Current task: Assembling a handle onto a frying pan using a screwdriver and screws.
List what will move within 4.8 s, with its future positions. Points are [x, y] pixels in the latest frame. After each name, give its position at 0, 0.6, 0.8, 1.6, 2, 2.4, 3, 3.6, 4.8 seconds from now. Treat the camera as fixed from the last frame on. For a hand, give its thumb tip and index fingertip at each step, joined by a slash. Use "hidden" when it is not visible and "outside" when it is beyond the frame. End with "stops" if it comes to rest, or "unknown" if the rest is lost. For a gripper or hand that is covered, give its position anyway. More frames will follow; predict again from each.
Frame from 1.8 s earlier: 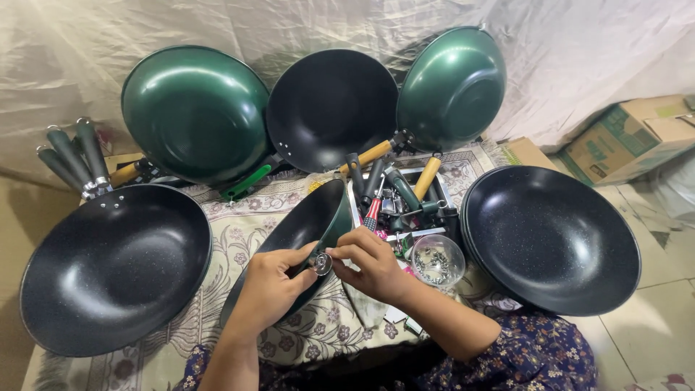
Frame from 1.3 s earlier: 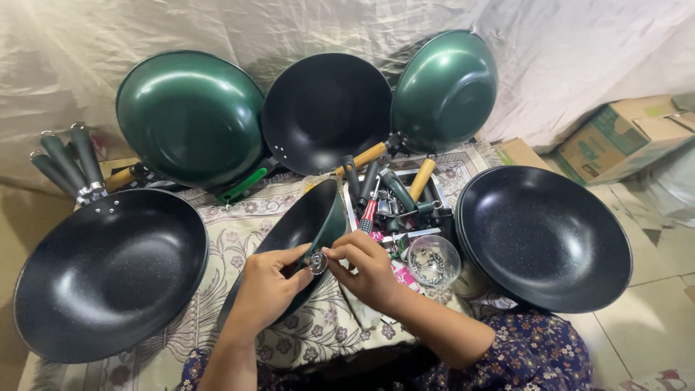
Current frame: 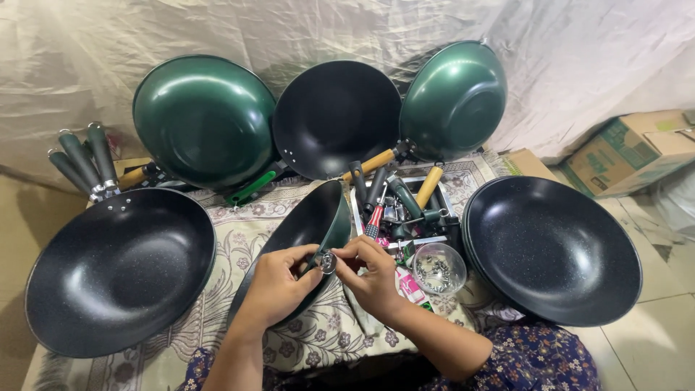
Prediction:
green wok with black interior: [299, 239] [300, 237] [302, 238] [307, 241] [304, 250] [318, 252] [318, 260] [310, 274] [315, 289]
metal handle bracket: [327, 262] [333, 257] [335, 258] [350, 264] [375, 248] hidden hidden [341, 189] [262, 213]
left hand: [321, 273]/[323, 251] [330, 273]/[332, 243] [330, 274]/[334, 243] [338, 280]/[344, 253] [364, 263]/[359, 242] [389, 254]/[376, 232] [360, 245]/[351, 215] [286, 240]/[270, 210] [259, 245]/[250, 228]
right hand: [331, 261]/[336, 259] [332, 245]/[336, 250] [334, 248]/[339, 251] [359, 251]/[350, 252] [362, 269]/[367, 256] [364, 309]/[375, 254] [391, 260]/[384, 217] [366, 223]/[351, 217] [366, 199]/[366, 198]

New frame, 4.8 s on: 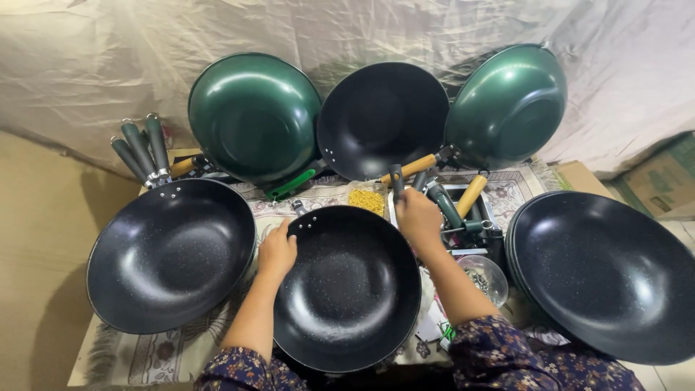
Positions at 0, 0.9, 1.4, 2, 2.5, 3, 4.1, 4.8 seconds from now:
stars-and-stripes screwdriver: hidden hidden [424, 217] [425, 231] [334, 261] [322, 256] stops
left hand: [294, 238]/[286, 221] [279, 241]/[285, 227] [288, 242]/[285, 224] [289, 240]/[288, 221] [292, 244]/[286, 221] [290, 241]/[288, 226] [281, 242]/[289, 226] [280, 239]/[293, 223]
right hand: [403, 201]/[404, 200] [404, 224]/[422, 203] [427, 212]/[431, 210] [416, 236]/[414, 231] [340, 268]/[335, 245] [331, 261]/[328, 243] stops

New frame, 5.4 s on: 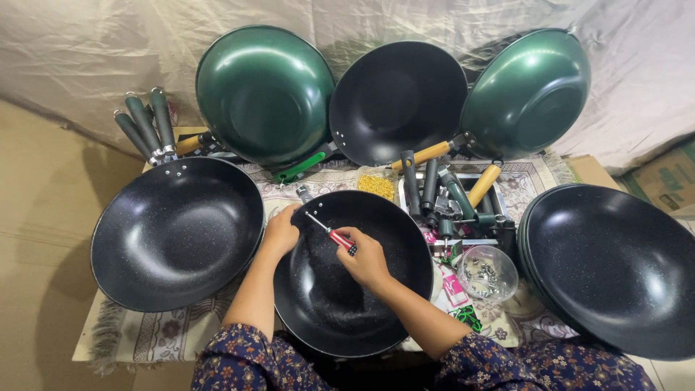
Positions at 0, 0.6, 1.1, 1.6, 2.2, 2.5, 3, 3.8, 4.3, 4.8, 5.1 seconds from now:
right hand: [341, 247]/[338, 232] [346, 254]/[347, 228] [337, 251]/[340, 236] [350, 261]/[345, 239] [346, 254]/[352, 235] [348, 251]/[344, 234] [340, 259]/[347, 242] [337, 248]/[343, 233] [335, 255]/[339, 243] [339, 251]/[343, 236] [335, 251]/[340, 237]

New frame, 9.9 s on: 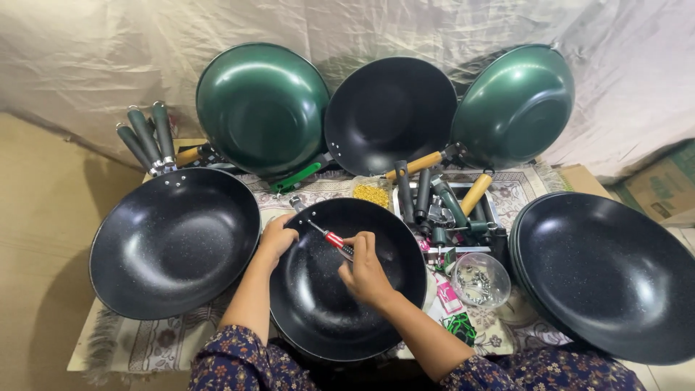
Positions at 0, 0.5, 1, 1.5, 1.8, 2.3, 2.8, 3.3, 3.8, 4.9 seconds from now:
left hand: [297, 238]/[298, 217] [297, 239]/[296, 217] [294, 239]/[297, 219] [294, 240]/[296, 220] [295, 239]/[296, 219] [311, 239]/[301, 206] [310, 240]/[305, 207] stops
right hand: [346, 262]/[347, 244] [344, 252]/[348, 239] [347, 260]/[343, 240] [349, 263]/[344, 243] [343, 260]/[348, 242] [346, 254]/[350, 236] [346, 251]/[350, 234] [348, 248]/[350, 229] [348, 257]/[343, 238] [349, 259]/[347, 241]

